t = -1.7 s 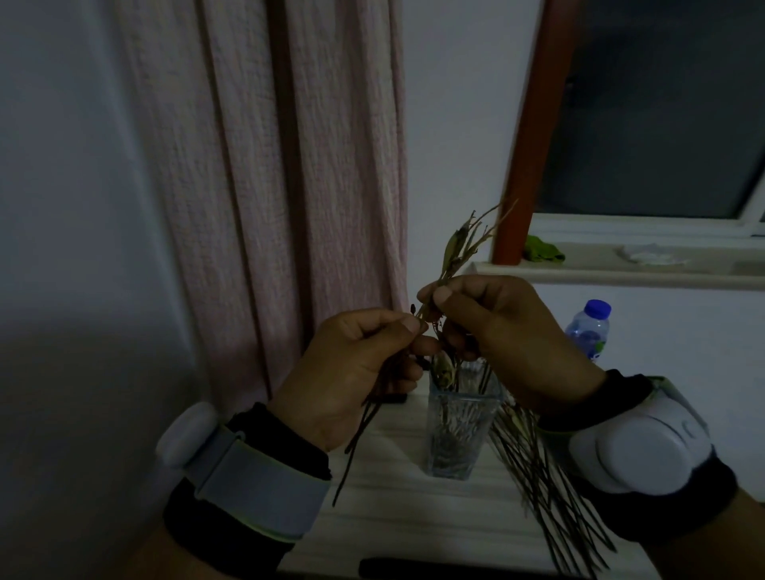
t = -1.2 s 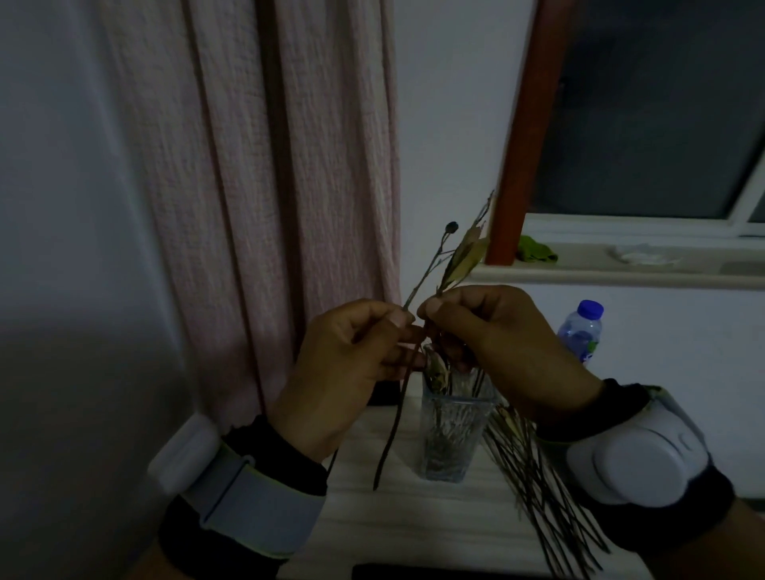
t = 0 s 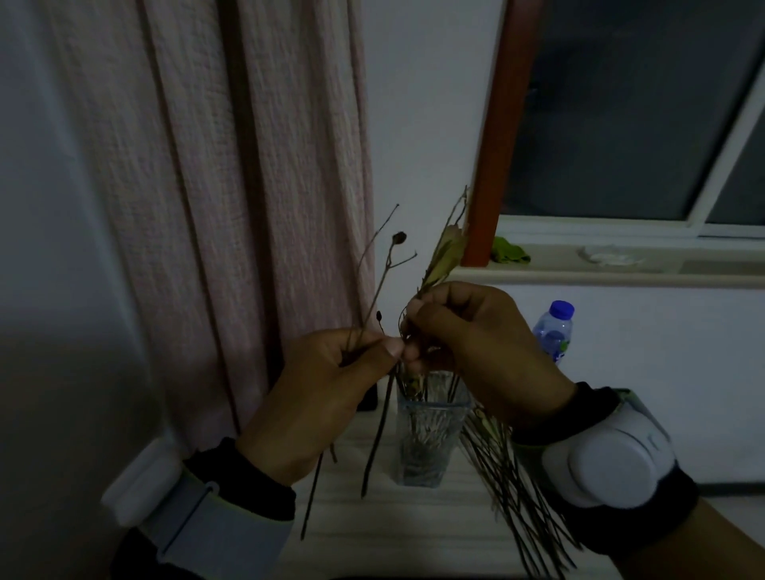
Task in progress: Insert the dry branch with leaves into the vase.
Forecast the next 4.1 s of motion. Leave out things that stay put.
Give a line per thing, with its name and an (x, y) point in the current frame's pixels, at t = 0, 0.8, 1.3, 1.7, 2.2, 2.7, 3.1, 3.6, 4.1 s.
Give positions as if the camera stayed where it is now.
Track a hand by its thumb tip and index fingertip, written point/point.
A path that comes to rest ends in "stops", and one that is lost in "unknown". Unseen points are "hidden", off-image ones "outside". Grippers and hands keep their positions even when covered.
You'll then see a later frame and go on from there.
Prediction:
dry branch with long folded leaves: (414, 311) (426, 317) (557, 190) (570, 258) (474, 340) (471, 364) (470, 376) (469, 379) (465, 385)
thin twigs with a round seed pod: (359, 341) (361, 351) (327, 281) (327, 301) (335, 334) (342, 346) (346, 348) (347, 353) (348, 356)
left hand: (395, 342)/(407, 356) (406, 339)/(417, 349) (342, 247)/(368, 253) (344, 276)/(361, 288) (352, 306)/(363, 319) (358, 315)/(375, 328) (362, 320)/(377, 332) (363, 323)/(380, 332) (365, 327)/(382, 336)
right hand: (412, 303)/(405, 320) (438, 294)/(428, 303) (567, 175)/(564, 176) (579, 246)/(569, 246) (477, 334)/(474, 329) (470, 359)/(472, 361) (464, 370)/(472, 382) (468, 373)/(467, 380) (469, 378)/(464, 381)

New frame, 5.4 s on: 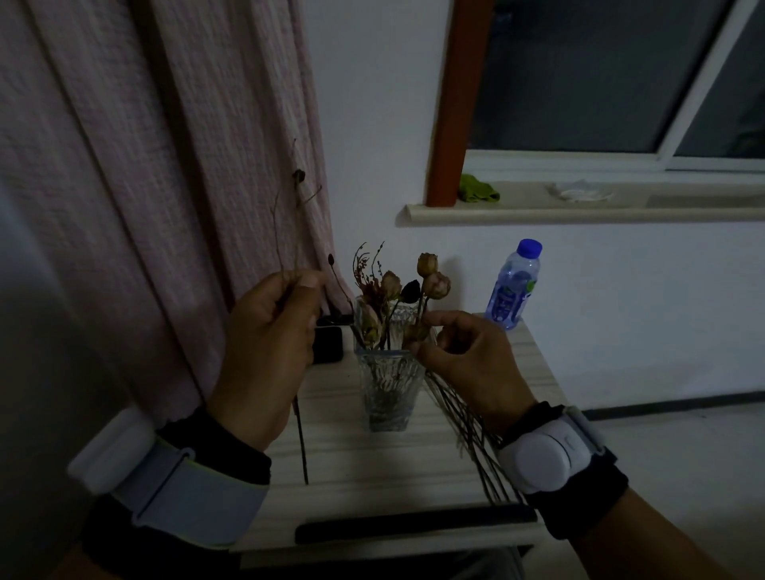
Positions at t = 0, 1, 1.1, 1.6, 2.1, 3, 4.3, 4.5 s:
thin twigs with a round seed pod: (289, 311) (290, 318) (291, 317) (287, 323) (287, 325) (283, 298) (548, 42) (543, 107)
left hand: (308, 277)/(329, 284) (309, 280)/(330, 286) (309, 281)/(330, 284) (308, 282)/(327, 293) (304, 285)/(327, 291) (298, 274)/(323, 316) (249, 221)/(275, 222) (261, 235)/(285, 235)
right hand: (413, 342)/(421, 319) (439, 296)/(433, 309) (438, 295)/(434, 309) (422, 305)/(432, 321) (443, 315)/(439, 322) (295, 244)/(296, 279) outside/(551, 22) (561, 63)/(545, 86)

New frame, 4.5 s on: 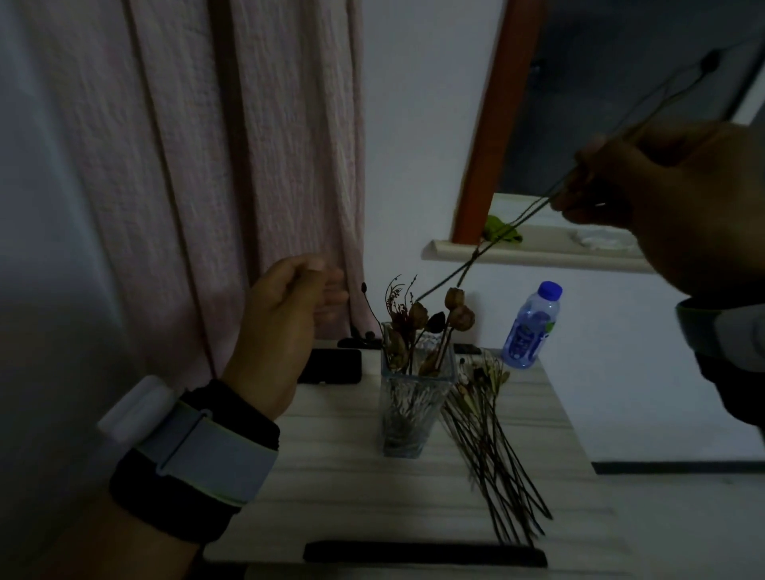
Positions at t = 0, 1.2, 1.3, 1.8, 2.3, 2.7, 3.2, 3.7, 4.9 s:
thin twigs with a round seed pod: (574, 177) (461, 264) (457, 273) (442, 328) (432, 353) (428, 357) hidden hidden hidden
left hand: (316, 261)/(336, 263) (331, 306)/(346, 307) (332, 306)/(347, 308) (335, 317)/(352, 319) (342, 323)/(357, 322) (345, 327)/(358, 327) (348, 341)/(361, 342) (359, 390)/(371, 390) (477, 470)/(476, 463)
right hand: (590, 141)/(575, 158) (469, 223)/(467, 234) (468, 230)/(466, 241) (441, 292)/(443, 304) (435, 306)/(442, 298) (435, 311)/(446, 296) (488, 292)/(482, 296) (488, 341)/(481, 348) (504, 443)/(510, 447)

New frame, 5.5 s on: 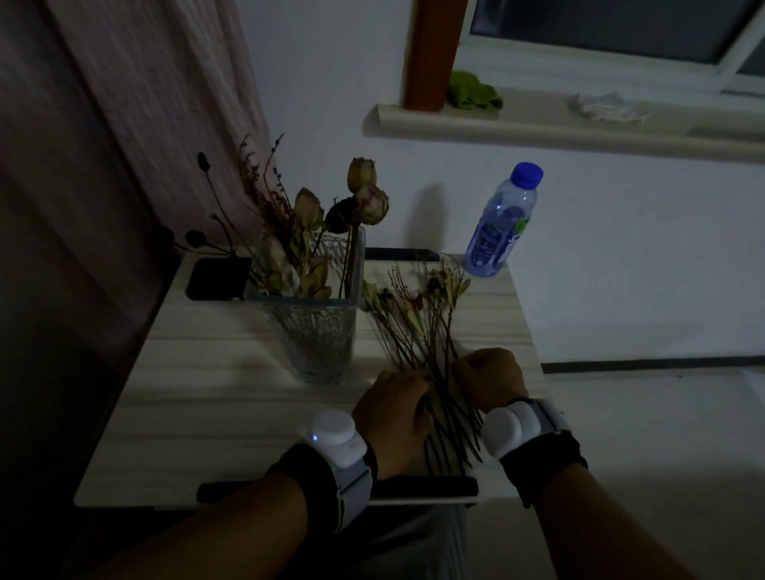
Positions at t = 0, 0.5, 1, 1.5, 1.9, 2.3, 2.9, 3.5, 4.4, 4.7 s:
dry branch with green leaves and wispy tips: (449, 332) (455, 332) (462, 324) (473, 313) (483, 315) (490, 293) (482, 286) (479, 298) outside outside
dark dried rose stems: hidden hidden (461, 327) (474, 318) (486, 321) (492, 303) (489, 302) (485, 316) (544, 50) outside
left hand: (427, 407)/(425, 380) (446, 405)/(439, 394) (452, 410)/(446, 395) (450, 413)/(442, 382) (447, 410)/(438, 388) (446, 409)/(437, 385) (457, 379)/(453, 356) (464, 332)/(475, 332) (548, 44)/(585, 69) outside
right hand: (457, 365)/(460, 382) (462, 354)/(458, 365) (471, 349)/(463, 351) (488, 337)/(479, 334) (494, 346)/(493, 342) (500, 325)/(496, 319) (500, 322)/(489, 322) (493, 330)/(482, 324) (530, 122)/(493, 121) outside

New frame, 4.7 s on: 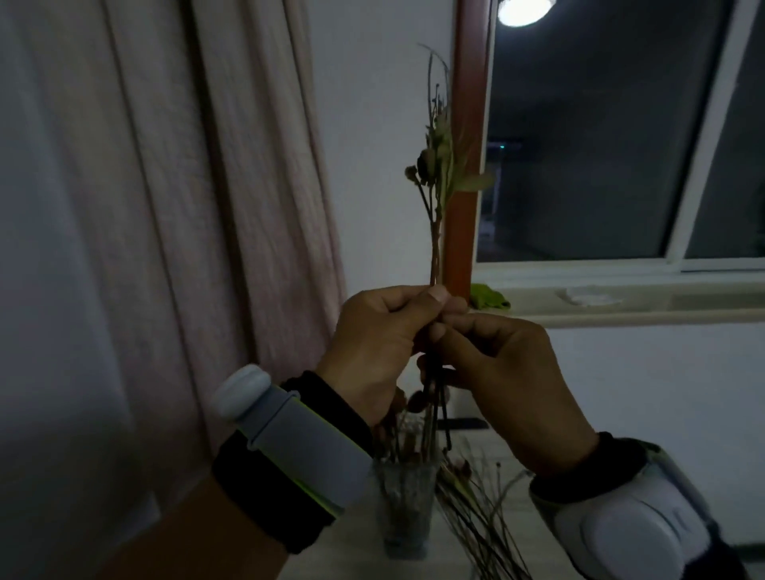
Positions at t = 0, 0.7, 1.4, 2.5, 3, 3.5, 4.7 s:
dry branch with green leaves and wispy tips: (438, 245) (372, 247) (354, 277) (342, 280) (311, 281) (308, 305) (310, 318)
dark dried rose stems: (435, 287) (364, 277) (358, 300) (361, 305) (400, 266) (445, 297) (418, 411)
left hand: (437, 290)/(455, 299) (363, 284)/(375, 293) (346, 300)/(361, 307) (331, 309)/(344, 317) (309, 324)/(315, 326) (309, 337)/(317, 340) (310, 354)/(318, 357)
right hand: (438, 325)/(420, 328) (365, 260)/(364, 280) (360, 286)/(356, 300) (383, 266)/(376, 273) (423, 221)/(419, 230) (454, 256)/(461, 254) (418, 369)/(420, 380)

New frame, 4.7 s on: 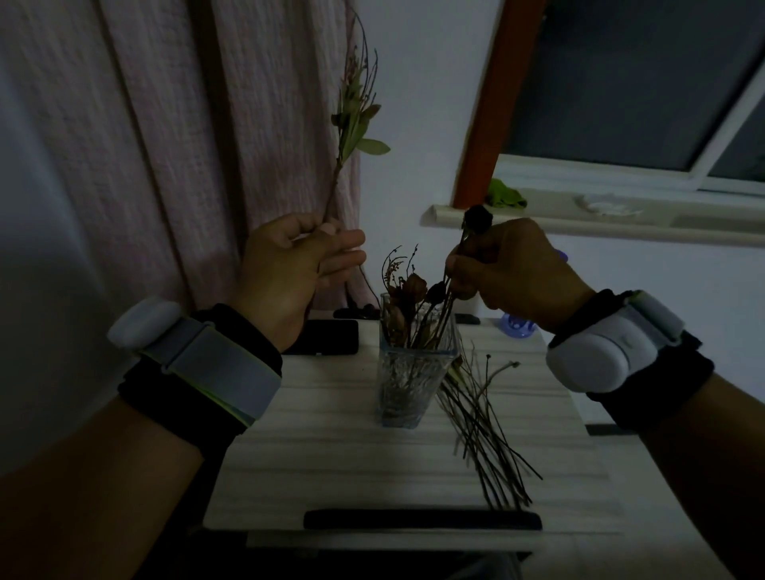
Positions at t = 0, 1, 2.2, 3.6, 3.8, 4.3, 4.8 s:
dry branch with green leaves and wispy tips: (335, 182) (342, 169) (473, 94) (457, 298) (449, 312) (443, 325) (440, 329)
dark dried rose stems: (447, 301) (415, 324) stops
left hand: (333, 227)/(343, 231) (332, 215)/(345, 218) (305, 167)/(330, 166) (328, 285)/(340, 286) (329, 288)/(340, 288) (335, 295)/(348, 298) (335, 300)/(350, 299)
right hand: (454, 257)/(452, 270) (461, 242)/(459, 253) (497, 52)/(484, 67) (459, 281)/(461, 289) (448, 298)/(456, 302) (441, 311)/(462, 328) (441, 313)/(444, 322)

